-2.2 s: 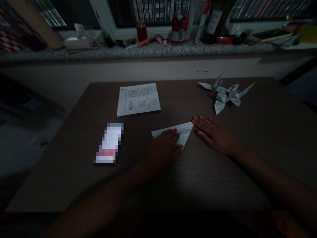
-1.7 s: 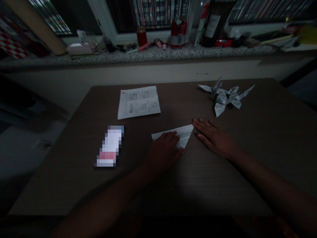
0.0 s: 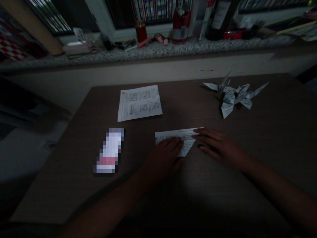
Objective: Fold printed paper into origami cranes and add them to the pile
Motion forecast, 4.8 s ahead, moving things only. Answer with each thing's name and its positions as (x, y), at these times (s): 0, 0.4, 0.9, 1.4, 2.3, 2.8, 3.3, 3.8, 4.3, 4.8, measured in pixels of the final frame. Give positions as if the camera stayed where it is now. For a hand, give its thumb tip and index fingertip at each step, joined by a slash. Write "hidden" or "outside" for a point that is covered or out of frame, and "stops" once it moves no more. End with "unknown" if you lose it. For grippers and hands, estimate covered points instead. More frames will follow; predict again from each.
folded printed paper: (179, 136) (178, 137) (176, 135) (177, 133) (190, 138) (188, 138) (186, 136) stops
left hand: (185, 160)/(185, 143) (183, 157)/(183, 145) (179, 153)/(182, 144) (179, 148)/(182, 144) (173, 139)/(165, 135) (181, 154)/(184, 140) (179, 150)/(181, 139) (180, 153)/(182, 142) (180, 161)/(185, 149) (183, 167)/(188, 156)
right hand: (201, 147)/(192, 138) (203, 144)/(195, 140) (207, 141)/(200, 138) (206, 143)/(203, 138) (202, 137)/(200, 134) (202, 138)/(198, 128) (204, 156)/(197, 144) (209, 148)/(202, 147) (211, 144)/(204, 142) (197, 133)/(195, 133)

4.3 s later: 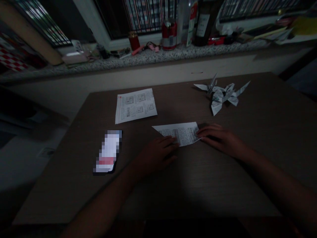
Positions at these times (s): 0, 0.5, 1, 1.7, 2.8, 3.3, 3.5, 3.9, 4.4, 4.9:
left hand: (175, 158)/(180, 147) (178, 163)/(183, 153) stops
right hand: (202, 139)/(197, 138) (190, 130)/(188, 131) (183, 128)/(184, 128) (182, 128)/(185, 126) (182, 128)/(181, 127) stops

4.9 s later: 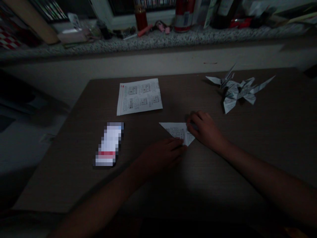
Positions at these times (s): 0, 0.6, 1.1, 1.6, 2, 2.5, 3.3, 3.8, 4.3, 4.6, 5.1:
left hand: (182, 159)/(187, 149) (182, 159)/(188, 149) (183, 159)/(188, 147) (182, 158)/(188, 147) (183, 161)/(189, 147) (183, 159)/(190, 146) (182, 159)/(187, 151) (183, 161)/(188, 151) (182, 162)/(188, 150) (183, 162)/(189, 150) (190, 166)/(193, 147)
right hand: (188, 125)/(187, 124) (188, 125)/(187, 124) (188, 125)/(187, 123) (187, 125)/(187, 123) (188, 125)/(187, 124) (193, 141)/(187, 136) (196, 154)/(186, 148) (202, 146)/(194, 139) (211, 132)/(206, 125) (213, 128)/(207, 122) (194, 140)/(196, 141)

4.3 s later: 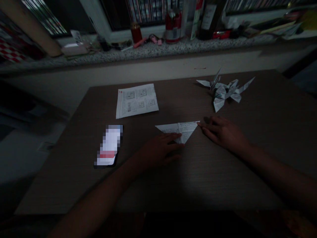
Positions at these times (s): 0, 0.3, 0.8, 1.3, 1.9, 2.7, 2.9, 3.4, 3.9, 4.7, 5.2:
left hand: (179, 158)/(184, 147) (180, 158)/(185, 147) (187, 162)/(188, 144) (187, 163)/(188, 145) (186, 162)/(189, 145) (185, 160)/(189, 144) (183, 157)/(189, 144) (184, 161)/(188, 144) (184, 161)/(188, 144) (184, 158)/(187, 145) (182, 153)/(182, 141)
right hand: (204, 129)/(199, 124) (205, 125)/(201, 121) (189, 138)/(191, 139) (187, 123)/(189, 126) (186, 112)/(187, 113) (189, 135)/(191, 136) (190, 137)/(192, 139) (189, 136)/(191, 137) (186, 115)/(187, 116) (190, 130)/(185, 125) (190, 135)/(184, 128)

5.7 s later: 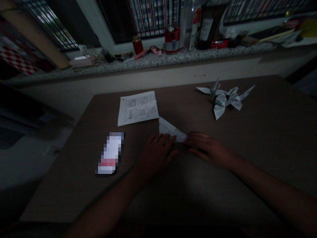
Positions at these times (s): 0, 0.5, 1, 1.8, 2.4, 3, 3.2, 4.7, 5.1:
folded printed paper: (170, 130) (181, 138) (178, 137) (179, 139) (179, 139) (180, 139) (179, 139) (186, 133) (183, 135)
left hand: (177, 151)/(176, 137) (179, 156)/(179, 147) (175, 150)/(174, 142) (175, 151)/(178, 141) (175, 150)/(178, 141) (175, 151)/(177, 141) (176, 152)/(177, 141) (176, 142)/(178, 141) (175, 139)/(176, 136)
right hand: (190, 151)/(182, 145) (192, 144)/(185, 138) (191, 148)/(182, 141) (192, 148)/(183, 142) (191, 147)/(184, 142) (192, 145)/(188, 145) (192, 144)/(189, 145) (186, 148)/(179, 143) (186, 145)/(180, 142)

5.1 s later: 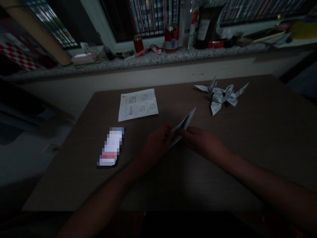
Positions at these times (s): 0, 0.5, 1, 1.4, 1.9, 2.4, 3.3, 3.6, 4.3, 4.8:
folded printed paper: (181, 129) (176, 130) (176, 134) (175, 135) (175, 134) (176, 136) (181, 140) stops
left hand: (173, 133)/(174, 130) (169, 137)/(174, 135) (168, 135)/(171, 133) (166, 134)/(169, 132) (166, 135)/(170, 133) (165, 136)/(171, 132) (168, 135)/(173, 130) (165, 140)/(173, 134) (170, 145)/(175, 136) (177, 149)/(179, 137)
right hand: (184, 139)/(178, 136) (185, 138)/(177, 136) (186, 139)/(180, 138) (187, 138)/(183, 136) (189, 138)/(183, 135) (190, 135)/(184, 133) (194, 136)/(191, 135) (194, 139)/(187, 133) (194, 144)/(183, 140) (190, 144)/(184, 137)

